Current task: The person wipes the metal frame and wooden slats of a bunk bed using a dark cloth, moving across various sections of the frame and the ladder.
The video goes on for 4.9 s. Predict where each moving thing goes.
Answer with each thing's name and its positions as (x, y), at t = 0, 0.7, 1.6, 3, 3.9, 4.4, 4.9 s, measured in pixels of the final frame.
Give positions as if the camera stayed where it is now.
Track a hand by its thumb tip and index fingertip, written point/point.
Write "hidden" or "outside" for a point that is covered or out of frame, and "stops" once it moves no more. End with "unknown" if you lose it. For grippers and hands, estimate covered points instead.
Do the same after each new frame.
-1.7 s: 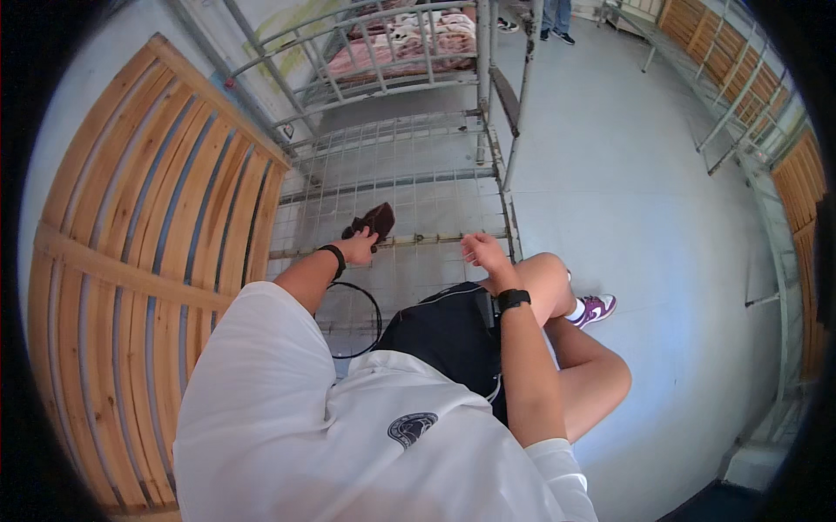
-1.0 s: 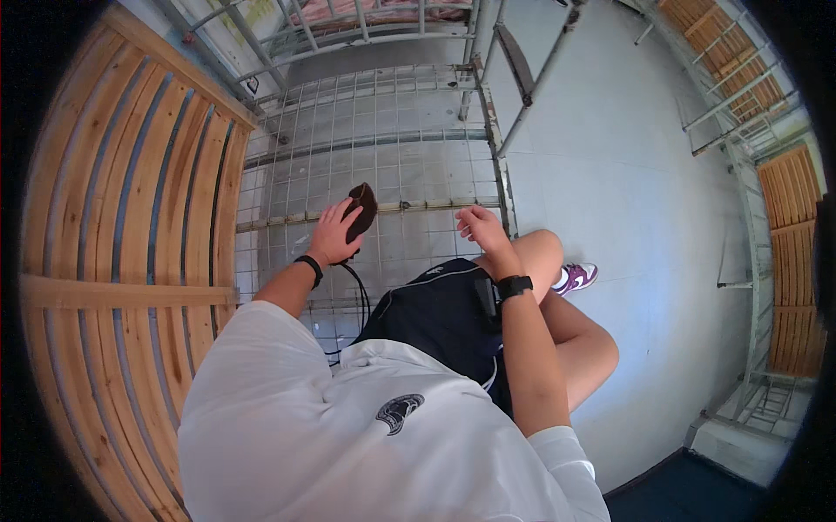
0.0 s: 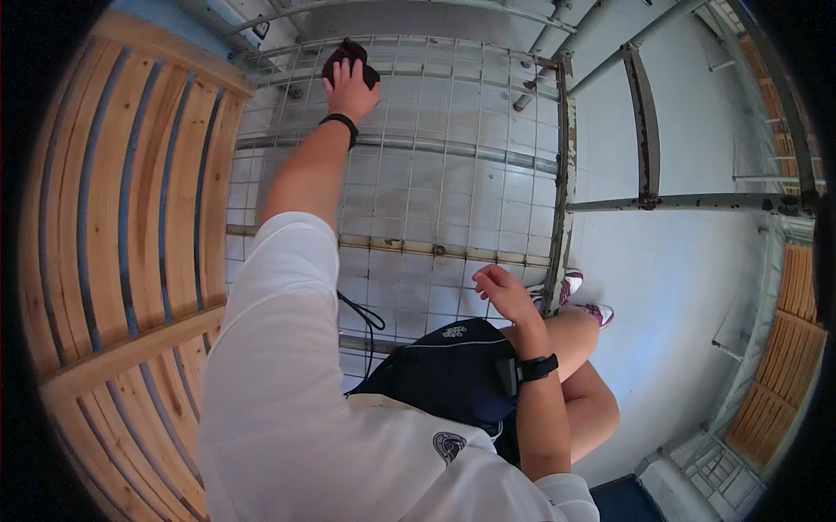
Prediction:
dark brown cloth: (350, 65) (352, 135) (339, 241) (325, 116) (317, 287) (270, 190) (286, 109)
left hand: (373, 82)/(355, 58) (340, 181)/(351, 149) (334, 252)/(330, 228) (312, 158)/(332, 138) (319, 314)/(312, 284) (258, 162)/(260, 147) (293, 122)/(284, 107)
right hand: (477, 276)/(477, 282) (495, 268)/(484, 275) (503, 274)/(495, 278) (500, 270)/(493, 275) (514, 272)/(503, 275) (497, 272)/(492, 278) (489, 271)/(485, 278)

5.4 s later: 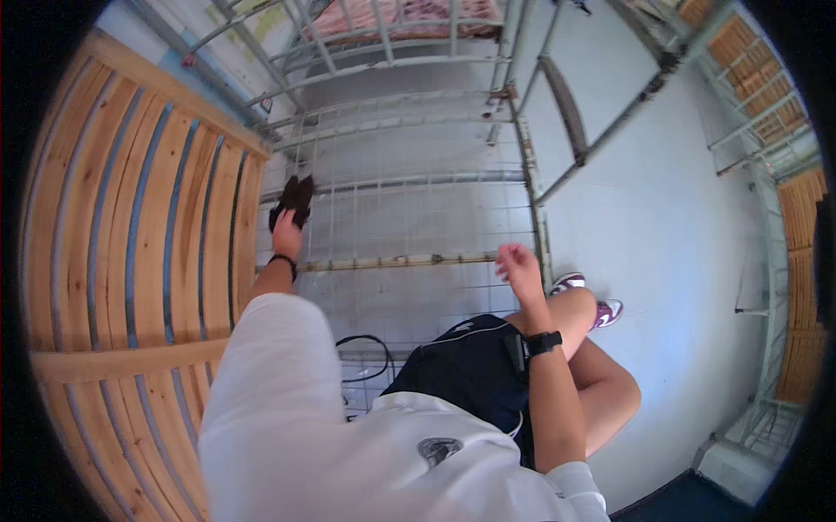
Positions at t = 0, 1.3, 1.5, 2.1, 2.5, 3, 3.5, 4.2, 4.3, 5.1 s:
dark brown cloth: (294, 201) (329, 267) (352, 261) (469, 247) (465, 240) (482, 153) (478, 131) (498, 242) (501, 231) hidden
left hand: (291, 220)/(292, 208) (358, 276)/(343, 261) (384, 272)/(374, 256) (497, 277)/(503, 250) (492, 254)/(492, 248) (489, 127)/(477, 115) (494, 140)/(490, 131) (510, 211)/(500, 211) (507, 196)/(502, 199) unknown
right hand: (509, 247)/(509, 247) (532, 248)/(522, 246) (534, 251)/(524, 249) (532, 251)/(522, 251) (523, 256)/(512, 258) (511, 260)/(504, 264) (482, 260)/(480, 264) (562, 242)/(554, 240) (561, 245)/(553, 243) (538, 245)/(530, 247)

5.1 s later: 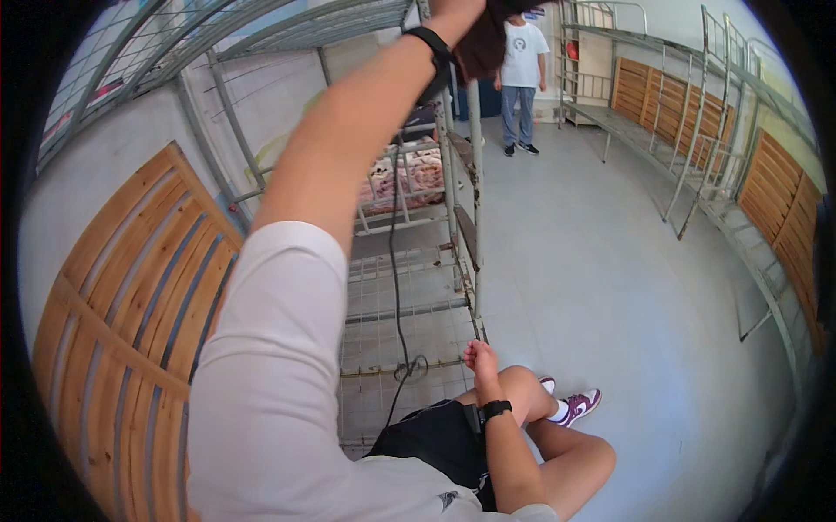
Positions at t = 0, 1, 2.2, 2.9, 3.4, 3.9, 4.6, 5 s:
dark brown cloth: (486, 37) (429, 143) (494, 176) (470, 281) (485, 257) (472, 318) (466, 215) (484, 189)
left hand: outside (486, 27)/(456, 11) (497, 103)/(478, 93) (489, 261)/(482, 241) (492, 262)/(470, 241) (474, 304)/(461, 309) (489, 164)/(464, 180) (490, 88)/(487, 108)
right hand: (476, 341)/(470, 345) (464, 344)/(458, 348) (464, 345)/(458, 349) (468, 347)/(461, 351) (489, 338)/(476, 349) (464, 339)/(457, 349) (601, 362)/(595, 366) (618, 351)/(613, 355)

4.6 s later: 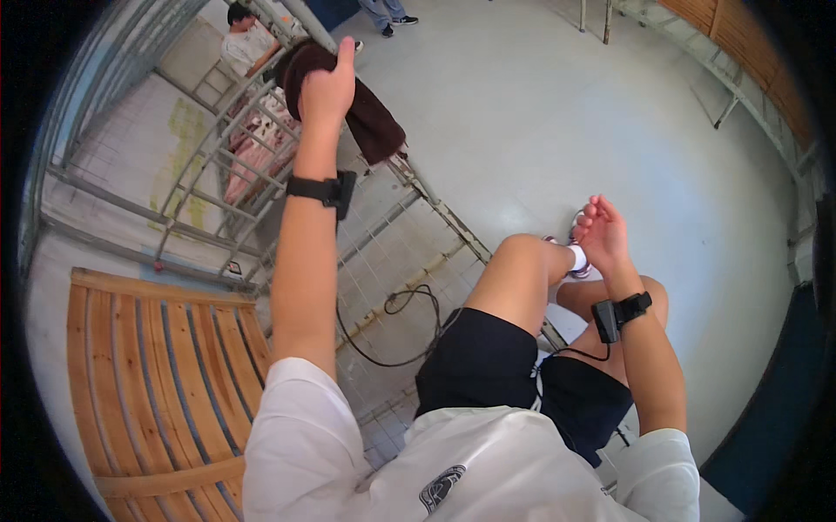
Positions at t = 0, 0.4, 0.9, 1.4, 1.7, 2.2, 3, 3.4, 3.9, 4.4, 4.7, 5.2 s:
dark brown cloth: (355, 107) (354, 66) (327, 50) (304, 56) (307, 62) (442, 196) outside (580, 143) (471, 71) (593, 47) (604, 67) (602, 78)
left hand: (347, 37)/(333, 73) outside outside (238, 21)/(280, 7) (244, 40)/(273, 36) (423, 173)/(438, 175) outside (545, 122)/(555, 133) (481, 63)/(459, 92) (586, 48)/(580, 62) (615, 70)/(611, 99) (584, 40)/(540, 94)
right hand: (599, 197)/(595, 204) (613, 178)/(610, 185) (629, 191)/(626, 195) (620, 193)/(616, 193) (611, 204)/(603, 202) (686, 116)/(679, 120) (695, 83)/(697, 89) (599, 23)/(605, 34) outside/(523, 5) (490, 8)/(498, 18) outside/(499, 7) outside

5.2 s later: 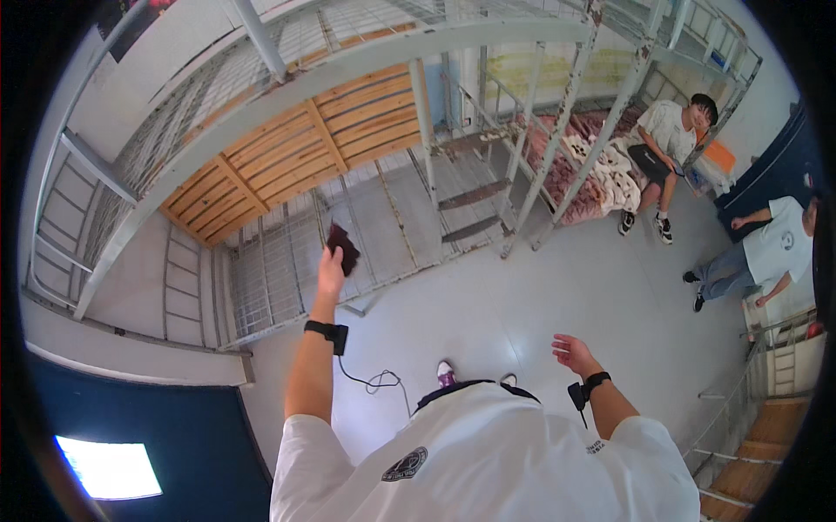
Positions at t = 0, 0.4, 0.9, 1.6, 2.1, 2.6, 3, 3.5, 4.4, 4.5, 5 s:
dark brown cloth: (342, 248) (423, 295) (428, 287) (480, 229) (513, 268) (528, 270) (558, 234) (552, 241) (533, 78) (537, 79) (534, 132)
left hand: (345, 245)/(347, 239) (400, 276)/(396, 275) (425, 267)/(421, 261) (479, 218)/(467, 196) (476, 255)/(472, 253) (488, 291)/(488, 276) (535, 238)/(530, 236) (568, 260)/(568, 254) (237, 78)/(233, 73) (264, 78)/(260, 82) (252, 86)/(252, 96)
right hand: (564, 332)/(557, 331) (485, 117)/(477, 86) (447, 78)/(446, 46) (505, 231)/(491, 237) (554, 258)/(552, 263) (562, 251)/(560, 260) (595, 225)/(590, 231) (543, 254)/(537, 249) (551, 66)/(542, 60) (553, 61)/(545, 50) (533, 114)/(532, 110)

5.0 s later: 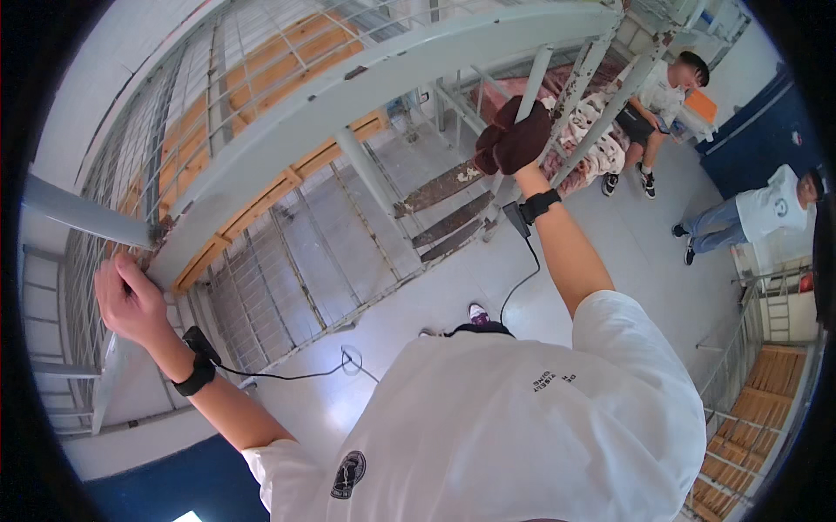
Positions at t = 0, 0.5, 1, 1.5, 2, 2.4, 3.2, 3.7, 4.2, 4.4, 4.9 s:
dark brown cloth: (513, 137) (507, 180) (484, 199) (517, 157) (332, 163) (364, 176) (422, 218) (423, 235) (419, 234) (418, 234) (542, 148)
left hand: (122, 254)/(131, 257) (108, 271)/(116, 270) (106, 273)/(116, 267) (120, 252)/(130, 252) (128, 250)/(134, 246) (133, 249)/(137, 251) (146, 249)/(140, 256) (165, 262)/(141, 257) (162, 265)/(137, 256) (161, 262)/(137, 254) (140, 264)/(134, 263)
right hand: (511, 113)/(507, 106) (501, 180)/(499, 167) (485, 193)/(486, 183) (518, 163)/(520, 150) (365, 142)/(361, 116) (369, 136)/(365, 125) (448, 226)/(450, 204) (419, 237)/(427, 222) (408, 234)/(410, 228) (415, 240)/(411, 232) (532, 152)/(542, 139)

